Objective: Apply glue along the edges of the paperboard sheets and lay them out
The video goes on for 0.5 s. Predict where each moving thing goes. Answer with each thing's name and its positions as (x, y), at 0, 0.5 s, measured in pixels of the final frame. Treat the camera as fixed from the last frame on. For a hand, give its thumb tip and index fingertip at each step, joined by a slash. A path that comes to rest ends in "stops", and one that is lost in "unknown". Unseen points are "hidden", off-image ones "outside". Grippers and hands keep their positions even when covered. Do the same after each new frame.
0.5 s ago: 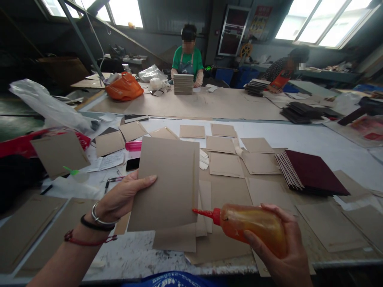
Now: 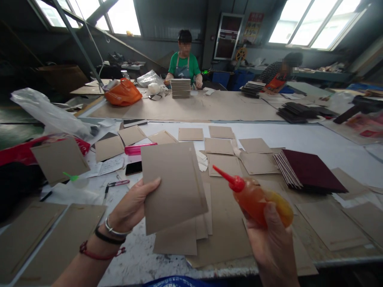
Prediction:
glue bottle with red nozzle: (261, 204) (242, 219)
grey paperboard sheet: (174, 184) (162, 170)
left hand: (162, 181)/(165, 171) (157, 179)/(155, 164)
right hand: (265, 202)/(268, 192) (241, 216)/(260, 205)

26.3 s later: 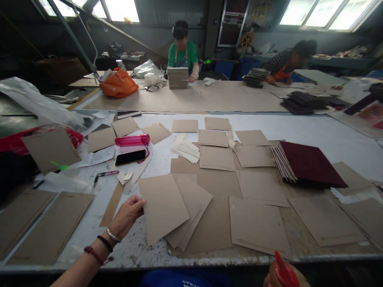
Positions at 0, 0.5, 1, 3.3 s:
grey paperboard sheet: (163, 206) (168, 214) (179, 231) (210, 217)
left hand: (148, 199)/(139, 205) (165, 208)/(165, 199) (175, 212)/(176, 202) (214, 196)/(210, 181)

